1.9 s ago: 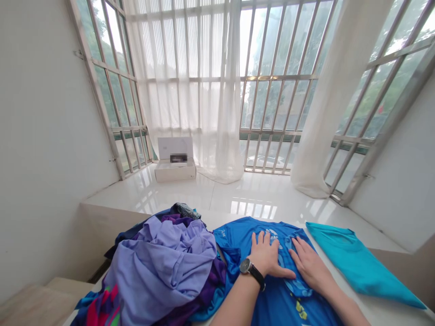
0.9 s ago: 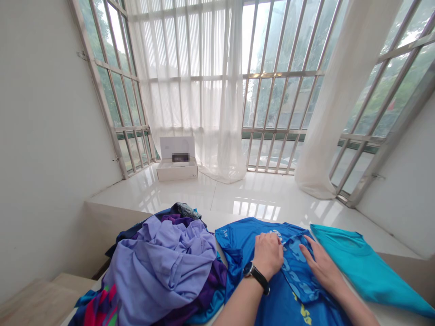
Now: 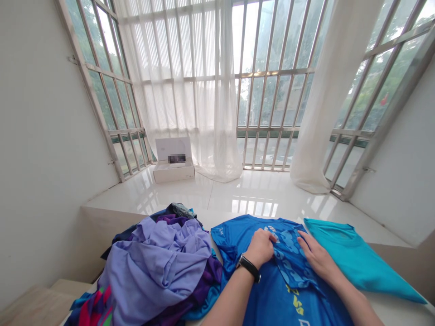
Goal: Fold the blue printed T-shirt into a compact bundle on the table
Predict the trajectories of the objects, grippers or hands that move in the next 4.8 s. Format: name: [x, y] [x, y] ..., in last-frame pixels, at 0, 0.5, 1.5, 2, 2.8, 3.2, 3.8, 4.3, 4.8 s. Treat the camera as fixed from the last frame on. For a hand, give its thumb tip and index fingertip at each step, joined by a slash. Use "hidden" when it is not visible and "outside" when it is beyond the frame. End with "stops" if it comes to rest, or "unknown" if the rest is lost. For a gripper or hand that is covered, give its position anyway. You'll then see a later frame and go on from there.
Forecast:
blue printed T-shirt: [280, 273] [278, 271] [272, 282] [277, 286] [273, 288] [273, 285] [275, 293] [277, 289] [276, 286]
left hand: [268, 241]/[278, 244] [267, 243]/[271, 240] [245, 283]/[243, 249] [229, 268]/[233, 256] [236, 256]/[230, 245] [237, 263]/[231, 236] [251, 275]/[235, 236] [255, 284]/[240, 246] [254, 281]/[238, 246]
right hand: [298, 239]/[296, 232] [293, 245]/[299, 233] [287, 246]/[288, 233] [245, 239]/[243, 229] [239, 245]/[244, 246] [237, 249]/[233, 236] [246, 224]/[250, 235] [253, 226]/[257, 235] [258, 223]/[257, 231]

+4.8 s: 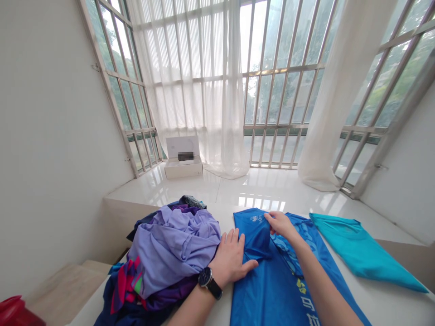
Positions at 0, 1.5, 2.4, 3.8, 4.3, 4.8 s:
blue printed T-shirt: [280, 269] [280, 269] [281, 268] [278, 270] [278, 270] [284, 259]
left hand: [259, 263]/[245, 234] [256, 260]/[255, 259] [259, 261]/[258, 259] [252, 223]/[250, 219] [253, 223]/[249, 219] [261, 230]/[253, 216]
right hand: [264, 215]/[263, 223] [258, 230]/[259, 232] [263, 229]/[262, 227] [283, 219]/[275, 215] [295, 227]/[287, 223] [295, 224]/[298, 226]

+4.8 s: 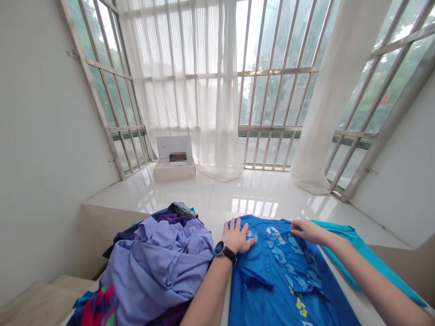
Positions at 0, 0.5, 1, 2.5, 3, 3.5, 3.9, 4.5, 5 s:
left hand: [256, 239]/[247, 224] [251, 237]/[240, 221] [249, 233]/[247, 228] [243, 228]/[238, 225] [241, 226]/[241, 225] [237, 227]/[235, 225] stops
right hand: [290, 232]/[294, 234] [298, 229]/[296, 229] [255, 228]/[254, 221] [249, 229]/[255, 232] [251, 243]/[265, 241] [253, 256]/[263, 248] [252, 253]/[261, 248] [250, 234]/[254, 237] [251, 236]/[256, 239]

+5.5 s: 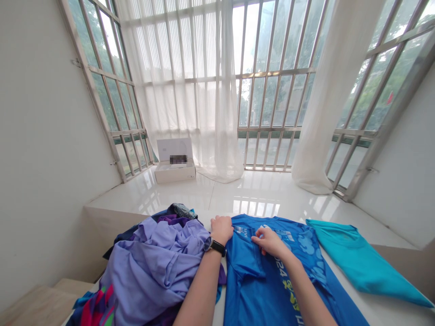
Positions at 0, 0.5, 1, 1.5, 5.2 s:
blue printed T-shirt: [275, 273] [276, 274] [275, 274] [278, 281] [281, 291]

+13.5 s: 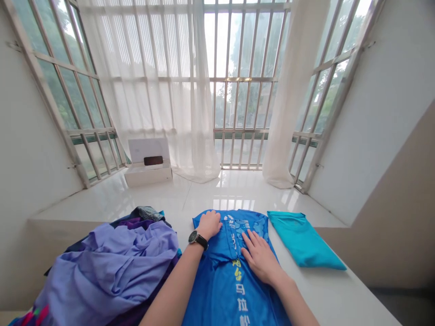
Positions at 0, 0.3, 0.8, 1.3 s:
blue printed T-shirt: [232, 267] [233, 270] [233, 275] [231, 301]
left hand: [221, 224]/[220, 221] [219, 227]/[218, 228] [243, 235]/[241, 223] [241, 234]/[240, 222]
right hand: [241, 249]/[242, 235] [240, 261]/[242, 242] [243, 236]/[243, 225] outside/[280, 321]

